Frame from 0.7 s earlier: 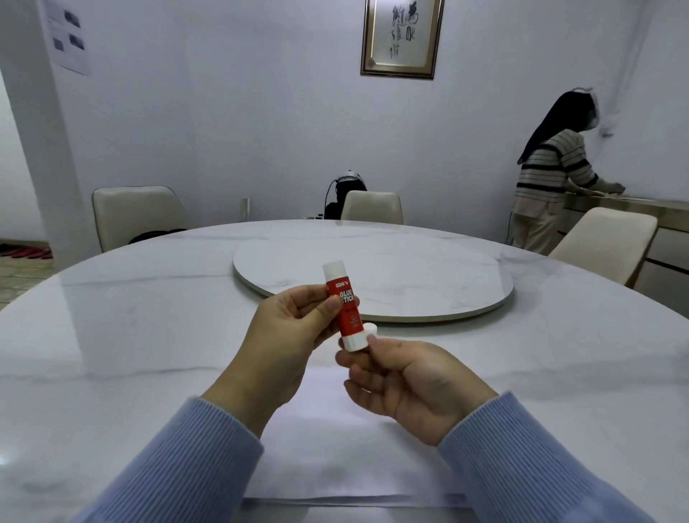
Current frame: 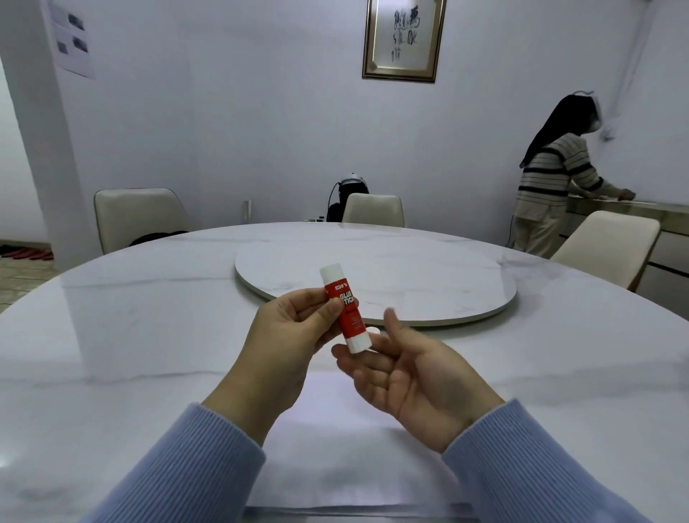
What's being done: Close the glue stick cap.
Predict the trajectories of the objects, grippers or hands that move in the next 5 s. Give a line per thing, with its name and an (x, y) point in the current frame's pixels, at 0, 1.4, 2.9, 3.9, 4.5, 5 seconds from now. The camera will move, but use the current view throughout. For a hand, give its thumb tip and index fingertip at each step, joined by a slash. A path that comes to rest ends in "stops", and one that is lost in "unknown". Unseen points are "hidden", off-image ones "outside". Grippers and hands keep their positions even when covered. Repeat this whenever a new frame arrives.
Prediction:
red and white glue stick: (346, 310) (343, 306) (362, 350) (367, 340) (372, 337) (353, 329)
white glue stick cap: hidden hidden (376, 305) (369, 299) (374, 295) (357, 287)
left hand: (342, 300)/(347, 291) (336, 296)/(342, 290) (360, 335)/(379, 331) (363, 328)/(383, 330) (368, 324)/(382, 320) (351, 313)/(364, 305)
right hand: (371, 318)/(345, 343) (359, 329)/(355, 326) (364, 306)/(368, 291) (379, 290)/(374, 280) (378, 285)/(373, 283) (354, 290)/(352, 274)

